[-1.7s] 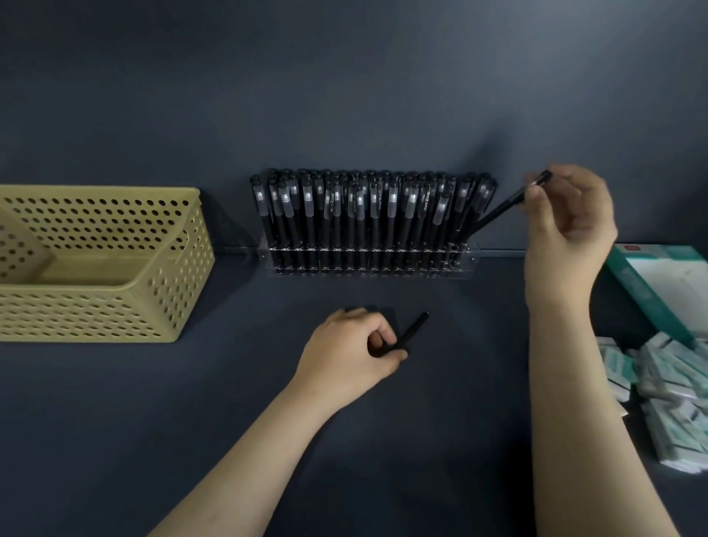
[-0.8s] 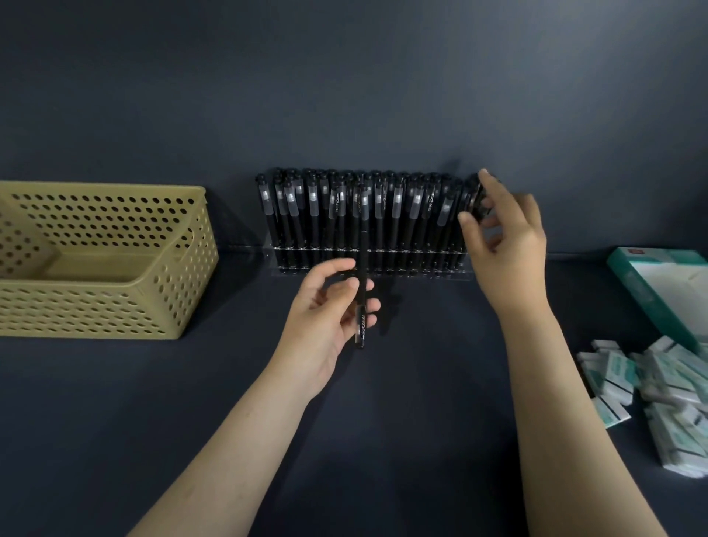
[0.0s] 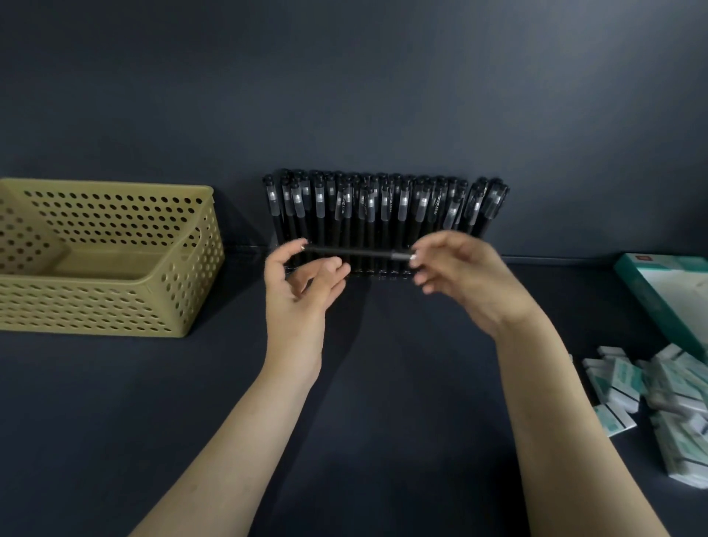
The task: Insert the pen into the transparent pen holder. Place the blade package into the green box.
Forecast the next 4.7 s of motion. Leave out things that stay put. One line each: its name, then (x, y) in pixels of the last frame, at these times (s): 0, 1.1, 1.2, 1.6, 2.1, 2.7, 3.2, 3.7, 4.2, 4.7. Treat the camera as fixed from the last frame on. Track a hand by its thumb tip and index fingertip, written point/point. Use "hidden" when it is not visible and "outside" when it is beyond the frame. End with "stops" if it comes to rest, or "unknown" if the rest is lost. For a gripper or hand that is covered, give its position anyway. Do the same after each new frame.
black gel pen: (363, 254) (507, 220) (493, 227) (483, 227) hidden hidden hidden hidden hidden hidden
green and white cardboard box: (674, 299) (674, 299) (674, 299) (674, 299) (674, 299) (674, 299) (687, 314) (633, 307) (658, 308) (658, 308)
white and teal blade package: hidden hidden hidden hidden (569, 376) (575, 352) (594, 304) (606, 266) (609, 279) (609, 284)
white and teal blade package: hidden hidden hidden hidden (639, 387) (650, 390) outside (664, 279) (657, 279) (654, 283)
left hand: (334, 264)/(311, 240) (359, 288)/(365, 253) (359, 288)/(365, 253) (361, 288)/(365, 253) (521, 351)/(516, 324) (583, 359)/(569, 334) (573, 288)/(570, 284) (591, 277)/(582, 255) (591, 279)/(584, 260) (586, 277)/(591, 276)
right hand: (415, 255)/(413, 252) (532, 201)/(535, 173) (514, 209)/(518, 190) (498, 218)/(506, 188) (606, 341)/(595, 324) (634, 384)/(620, 366) outside (650, 274)/(657, 272) (647, 282)/(644, 269) (640, 286)/(640, 281)

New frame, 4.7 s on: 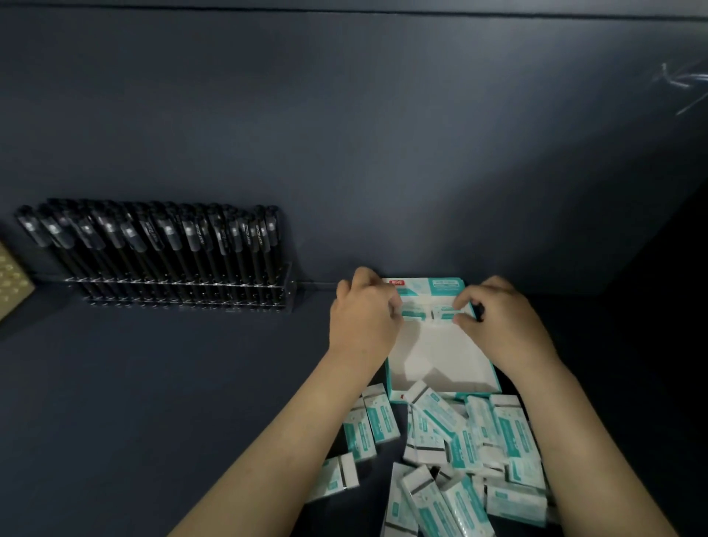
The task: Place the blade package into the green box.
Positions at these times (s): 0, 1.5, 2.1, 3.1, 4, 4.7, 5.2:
white and teal blade package: (413, 313) (386, 312) stops
white and teal blade package: (448, 313) (423, 315) stops
white and teal blade package: (381, 414) (372, 412) (358, 288) (361, 290) (447, 322) (436, 327) (411, 338)
white and teal blade package: hidden (487, 419) (423, 334) (399, 327) (379, 335) stops
left hand: (393, 306)/(401, 304) (367, 426)/(360, 398) (348, 285)/(337, 290) (348, 286)/(339, 292) (381, 332)/(392, 326) (374, 324)/(387, 306) (351, 322)/(358, 290)
right hand: (456, 315)/(456, 309) (483, 443)/(484, 410) (413, 332)/(407, 311) (407, 329)/(399, 311) (450, 333)/(448, 314) (435, 329)/(429, 319) (423, 432)/(428, 405)

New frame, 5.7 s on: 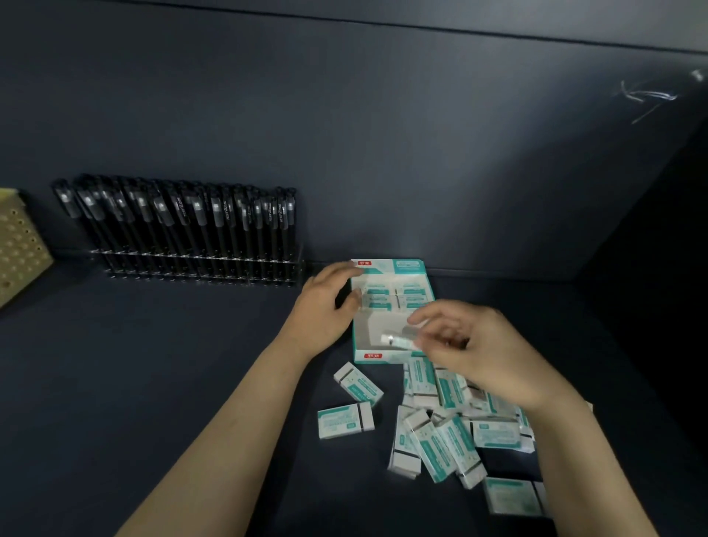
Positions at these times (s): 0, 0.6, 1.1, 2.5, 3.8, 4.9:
white and teal blade package: (402, 341) (382, 320) (379, 319) (371, 319) stops
white and teal blade package: hidden hidden hidden (465, 372) (412, 304) hidden
right hand: (413, 344)/(407, 329) (379, 308)/(379, 309) (381, 331)/(372, 313) (461, 362)/(450, 353) (410, 309)/(420, 297) (368, 362)/(373, 349)

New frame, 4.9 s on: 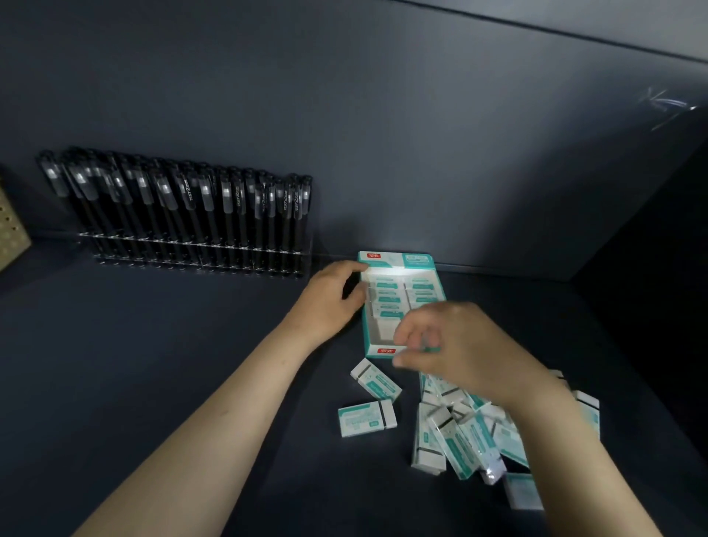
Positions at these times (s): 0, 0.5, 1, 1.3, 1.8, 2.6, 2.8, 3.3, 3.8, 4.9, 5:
white and teal blade package: (376, 381) (366, 385) (399, 324) (390, 327) (383, 330) (384, 332) (384, 332) (384, 332) (384, 332) hidden hidden
white and teal blade package: (367, 417) (367, 417) (367, 417) (367, 417) (367, 417) (363, 423) (394, 370) (430, 318) (425, 322) hidden hidden
white and teal blade package: hidden hidden hidden hidden hidden hidden hidden (436, 378) (436, 378) (424, 364) (412, 340)
left hand: (365, 284)/(366, 266) (358, 289)/(359, 271) (358, 289)/(360, 271) (359, 286)/(361, 269) (360, 286)/(361, 271) (357, 285)/(359, 272) (360, 290)/(359, 274) (371, 316)/(358, 267) (371, 314)/(360, 265) (421, 373)/(428, 347) (406, 352)/(412, 327)
right hand: (391, 360)/(394, 346) (369, 397)/(367, 374) (409, 315)/(407, 310) (399, 340)/(396, 317) (389, 340)/(390, 327) (353, 439)/(332, 402) (390, 371)/(371, 331) (435, 331)/(437, 307) (427, 333)/(419, 318) (476, 403)/(471, 382) (480, 391)/(480, 379)

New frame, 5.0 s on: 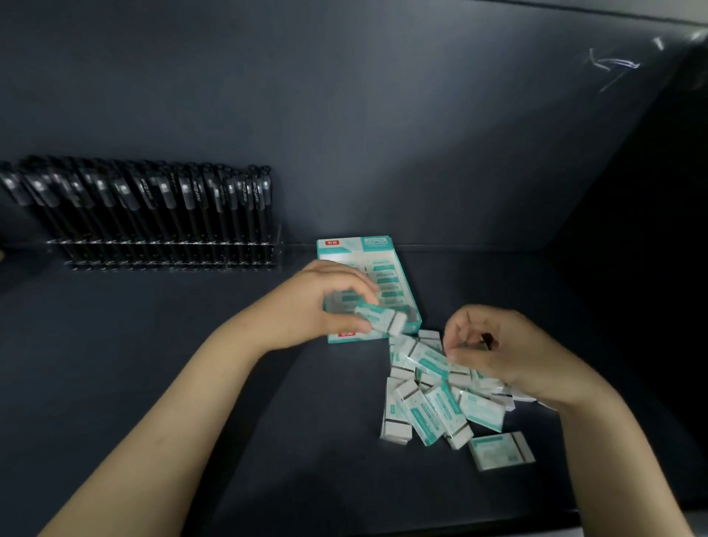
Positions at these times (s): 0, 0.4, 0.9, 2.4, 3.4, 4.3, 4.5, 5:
white and teal blade package: (379, 318) (336, 281) (322, 266) (395, 308) (390, 316) stops
white and teal blade package: (426, 358) (413, 351) (363, 317) (351, 319) stops
white and teal blade package: (419, 412) (419, 412) (419, 412) (419, 412) (419, 412) (419, 412) (419, 412) (397, 375)
left hand: (370, 330)/(375, 304) (332, 294)/(328, 277) (324, 274)/(312, 265) (345, 318)/(354, 271) (343, 318)/(348, 265) (385, 316)/(389, 290) (434, 387)/(436, 341) (412, 388)/(392, 365)
right hand: (444, 361)/(442, 348) (422, 365)/(414, 344) (368, 320)/(354, 304) (384, 298)/(377, 288) (382, 288)/(362, 311) (435, 334)/(427, 318) (457, 361)/(448, 334) (470, 351)/(460, 315)

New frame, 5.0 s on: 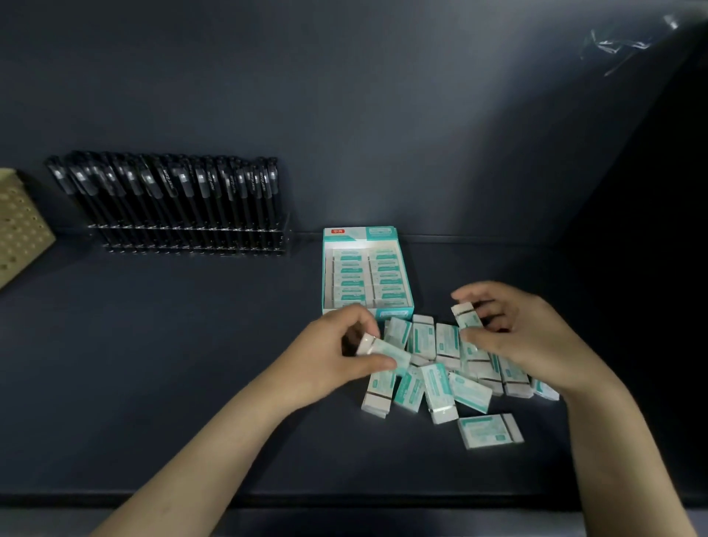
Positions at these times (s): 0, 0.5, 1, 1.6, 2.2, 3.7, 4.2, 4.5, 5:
white and teal blade package: (384, 353) (315, 251) (300, 242) (309, 238) (338, 233) (374, 248) (361, 248) stops
white and teal blade package: (469, 324) (397, 240) (355, 245) (346, 246) hidden (330, 249) stops
white and teal blade package: hidden hidden hidden hidden hidden hidden (414, 330) (414, 332) (416, 295)
left hand: (396, 366)/(378, 343) (312, 253)/(307, 240) (287, 228)/(277, 250) (293, 230)/(297, 234) (320, 237)/(325, 222) (334, 313)/(332, 243) (353, 326)/(368, 278) (373, 387)/(393, 332) (368, 388)/(372, 351)
right hand: (459, 335)/(449, 299) (406, 230)/(388, 226) (357, 226)/(361, 234) (346, 249)/(355, 237) (349, 228)/(349, 219) (374, 250)/(372, 244) (410, 301)/(408, 282) (412, 337)/(412, 319) (416, 294)/(405, 267)

